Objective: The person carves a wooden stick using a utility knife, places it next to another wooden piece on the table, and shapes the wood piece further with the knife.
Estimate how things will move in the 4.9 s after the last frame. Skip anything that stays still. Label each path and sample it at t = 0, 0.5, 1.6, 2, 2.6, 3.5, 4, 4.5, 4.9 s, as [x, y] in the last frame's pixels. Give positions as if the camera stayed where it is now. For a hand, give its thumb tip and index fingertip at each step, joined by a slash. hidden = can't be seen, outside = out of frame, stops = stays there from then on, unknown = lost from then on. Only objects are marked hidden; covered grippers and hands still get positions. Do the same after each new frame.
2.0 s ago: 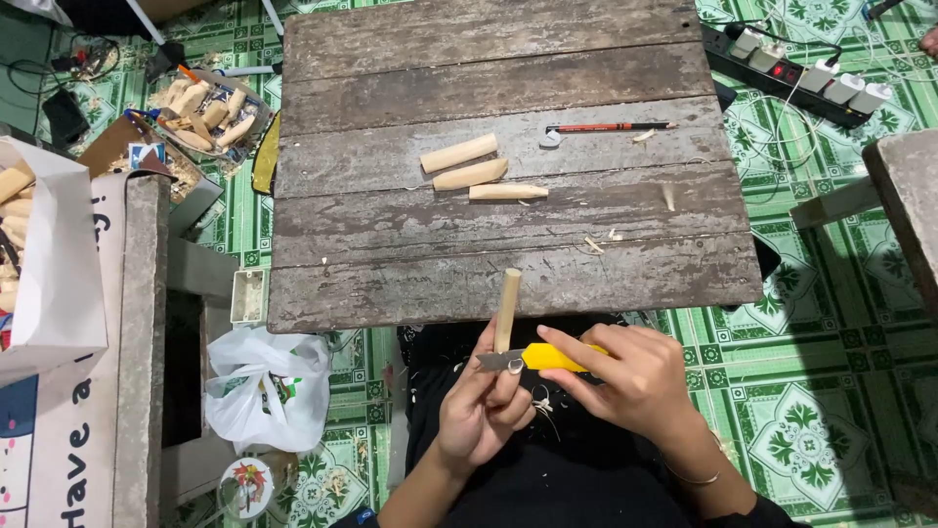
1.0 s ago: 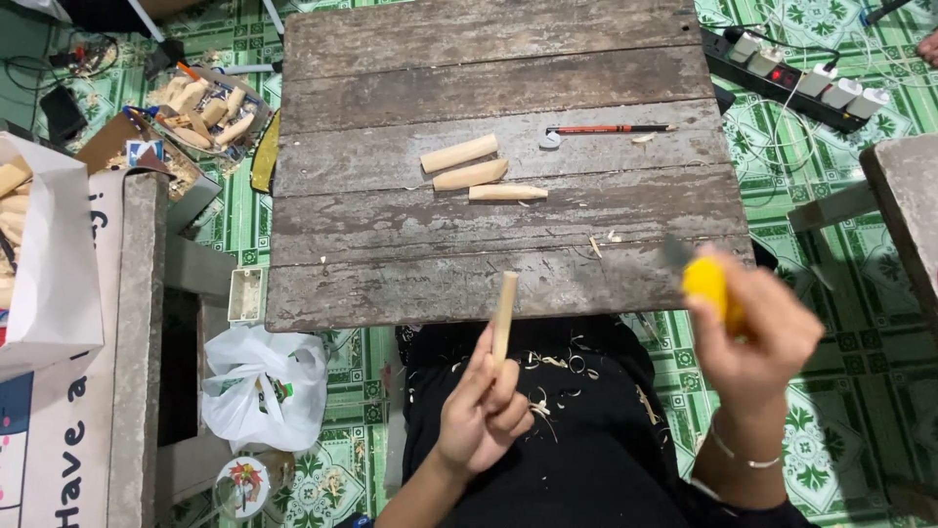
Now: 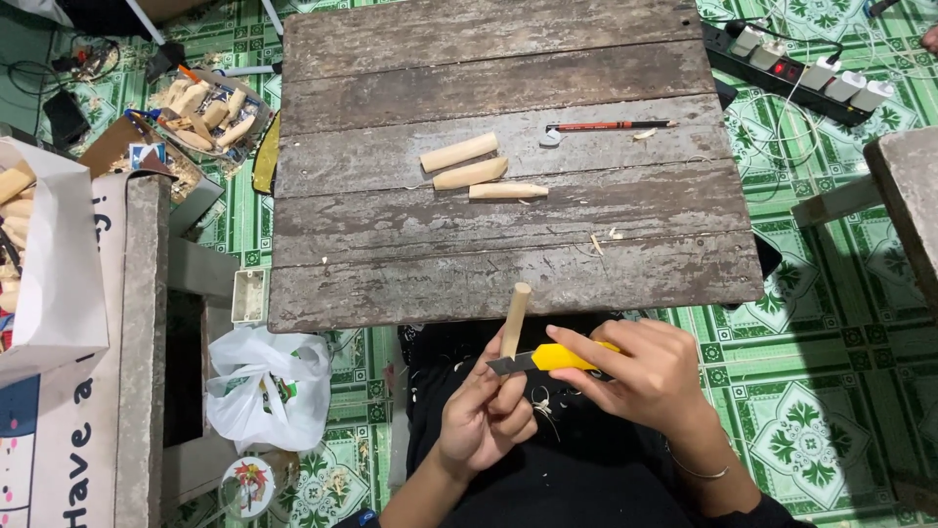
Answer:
yellow utility knife: [554, 356] [550, 351] [544, 360] [542, 352] [572, 338] [546, 349] [591, 320] [552, 349] [549, 345]
left hand: [495, 370]/[515, 318] [492, 372]/[506, 325] [488, 367]/[505, 315] [487, 369]/[504, 319] [495, 366]/[513, 315] [490, 374]/[503, 336] [497, 372]/[514, 325] [494, 372]/[508, 325] [492, 372]/[505, 326]
right hand: [552, 367]/[552, 331] [548, 364]/[550, 326] [541, 370]/[542, 332] [541, 363]/[544, 327] [567, 355]/[569, 310] [544, 361]/[547, 322] [589, 337]/[592, 303] [548, 360]/[551, 324] [545, 357]/[549, 320]

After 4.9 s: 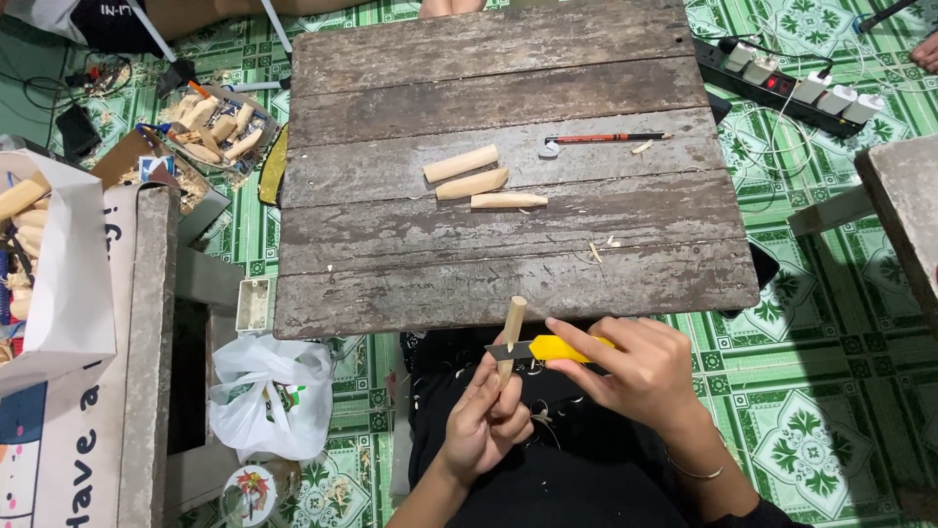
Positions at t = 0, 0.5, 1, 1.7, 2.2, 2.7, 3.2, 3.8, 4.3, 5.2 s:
yellow utility knife: [551, 348] [595, 320] [550, 352] [666, 274] [553, 374] [552, 366] [585, 336] [550, 375] [549, 365] [561, 356]
slender wooden stick: [510, 340] [517, 343] [511, 339] [513, 345] [512, 339] [514, 341] [525, 357] [513, 335] stops
left hand: [496, 376]/[508, 331] [500, 374]/[518, 337] [498, 372]/[514, 328] [496, 378]/[516, 338] [492, 378]/[510, 337] [493, 382]/[513, 342] [506, 386]/[533, 343] [489, 371]/[511, 337] stops
right hand: [547, 360]/[552, 323] [592, 339]/[594, 303] [547, 363]/[549, 328] [655, 288]/[663, 266] [548, 386]/[546, 349] [547, 379]/[547, 342] [579, 349]/[586, 315] [547, 389]/[542, 351] [546, 374]/[547, 341] [560, 367]/[556, 331]

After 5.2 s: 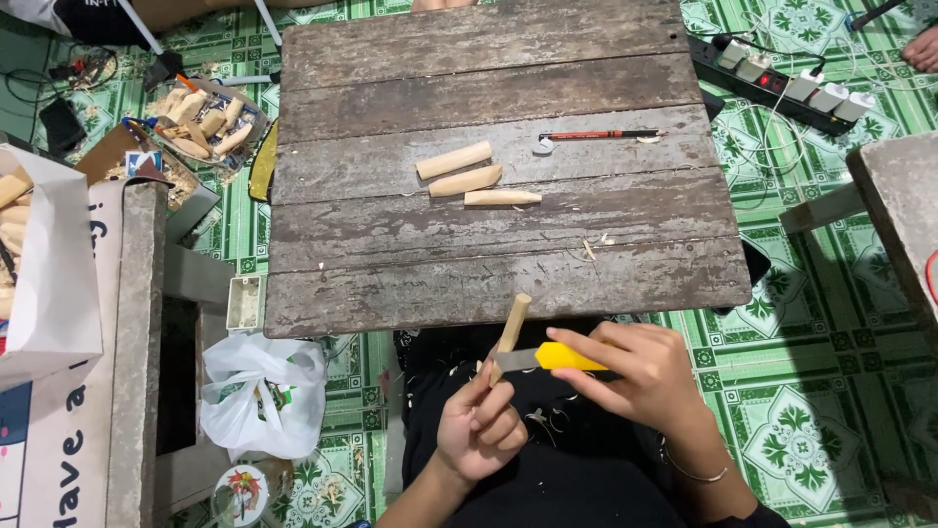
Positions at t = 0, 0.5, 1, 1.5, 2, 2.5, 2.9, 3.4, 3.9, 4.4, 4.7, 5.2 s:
yellow utility knife: [557, 356] [559, 365] [553, 359] [554, 359] [554, 348] [637, 291] [563, 343] [567, 335] [678, 258] [607, 285] [605, 287] [599, 307]
slender wooden stick: [507, 337] [515, 343] [511, 332] [511, 333] [512, 335] [523, 342] [515, 339] [515, 336] [522, 357] [535, 345] [530, 343] [518, 355]
left hand: [487, 367]/[505, 343] [494, 373]/[511, 349] [494, 371]/[507, 354] [494, 371]/[518, 339] [496, 372]/[510, 341] [500, 368]/[520, 343] [494, 370]/[505, 346] [496, 372]/[513, 337] [499, 381]/[517, 351] [497, 363]/[548, 352] [530, 396]/[514, 344] [495, 379]/[489, 363]
right hand: [555, 367]/[551, 331] [558, 379]/[552, 341] [551, 370]/[550, 336] [552, 370]/[551, 335] [553, 358]/[555, 326] [631, 308]/[635, 277] [560, 352]/[561, 318] [563, 347]/[569, 310] [668, 259]/[686, 245] [565, 315]/[558, 311] [569, 313]/[565, 317] [565, 336]/[567, 340]

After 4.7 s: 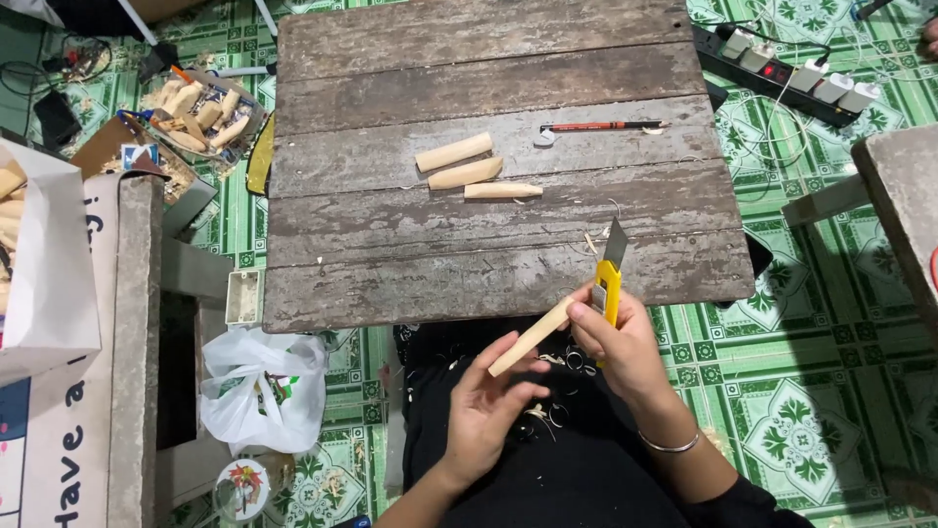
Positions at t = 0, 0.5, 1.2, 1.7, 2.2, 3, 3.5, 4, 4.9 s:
yellow utility knife: [608, 279] [602, 299] [526, 361] stops
slender wooden stick: [532, 336] [520, 347] [488, 366] [487, 365] [486, 365] [491, 368] [493, 366] [491, 367] [486, 371]
left hand: [533, 389]/[517, 336] [497, 372]/[491, 356] [477, 371]/[500, 328] [514, 375]/[502, 332] [514, 372]/[502, 326] [517, 373]/[514, 330] [521, 373]/[520, 335] [523, 371]/[509, 327] [516, 371]/[502, 336]
right hand: [572, 305]/[568, 309] [568, 328]/[569, 332] [531, 376]/[523, 334] [531, 372]/[520, 336] [527, 369]/[521, 334] [533, 368]/[525, 337] [538, 367]/[528, 338] [534, 367]/[527, 337] [524, 368]/[523, 338]

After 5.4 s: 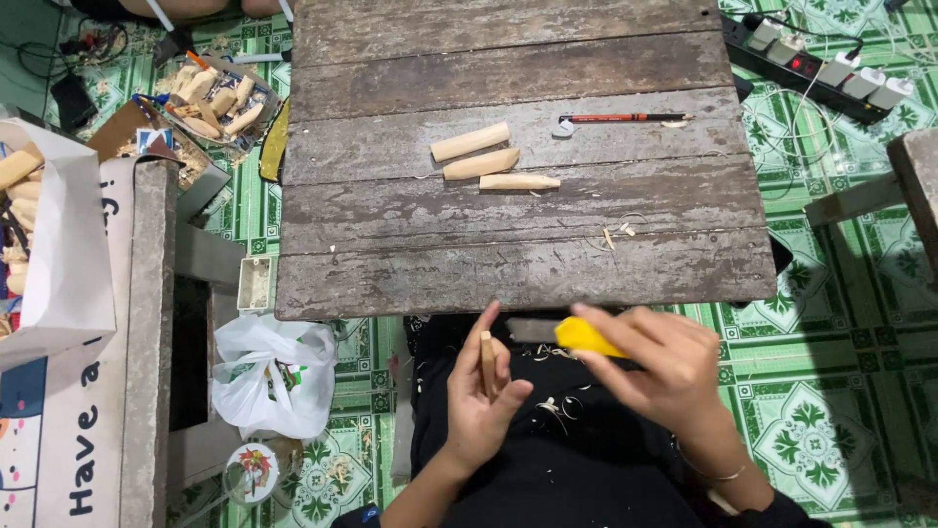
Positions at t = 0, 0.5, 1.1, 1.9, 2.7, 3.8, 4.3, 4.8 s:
yellow utility knife: [576, 333] [538, 353] [535, 351] [588, 332] [541, 359] stops
left hand: [526, 383]/[492, 307] [529, 366]/[523, 332] [527, 363]/[511, 320] [504, 364]/[518, 323] [528, 367]/[523, 327] [534, 372]/[509, 316] [529, 372]/[510, 325] [535, 372]/[523, 327]
right hand: [575, 348]/[581, 304] [546, 360]/[538, 330] [540, 359]/[537, 327] [582, 346]/[588, 304] [544, 370]/[541, 337] [547, 370]/[541, 342] [541, 367]/[539, 339] [549, 368]/[543, 337]

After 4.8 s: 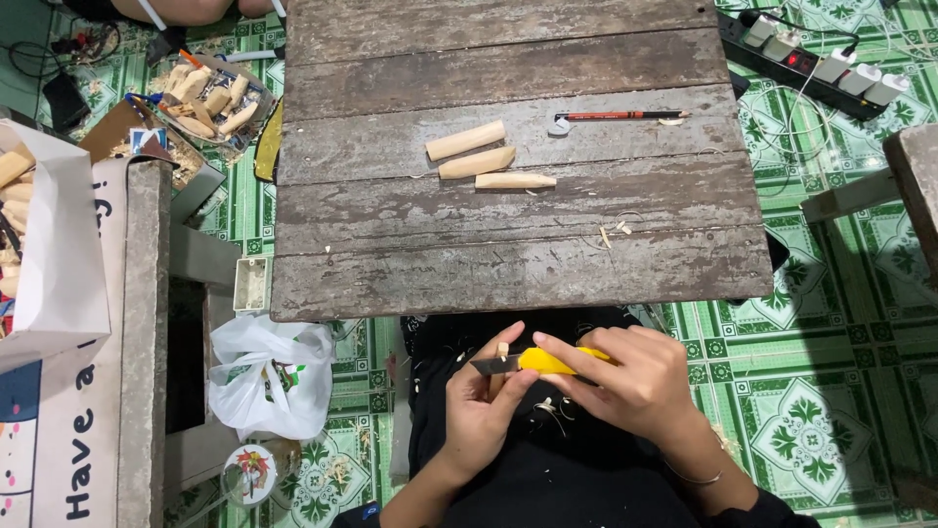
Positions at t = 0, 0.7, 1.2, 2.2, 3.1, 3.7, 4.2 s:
yellow utility knife: [538, 359] [537, 353] [607, 331] [541, 370] [543, 367] [539, 372] [534, 366]
left hand: [532, 372]/[520, 327] [515, 371]/[518, 358] [492, 376]/[510, 350] [538, 386]/[532, 343] [540, 384]/[529, 336] [538, 384]/[527, 337] [531, 377]/[522, 337]
right hand: [546, 368]/[539, 337] [537, 367]/[546, 328] [593, 342]/[611, 301] [547, 378]/[542, 347] [551, 375]/[544, 345] [544, 379]/[539, 347] [538, 376]/[537, 341]

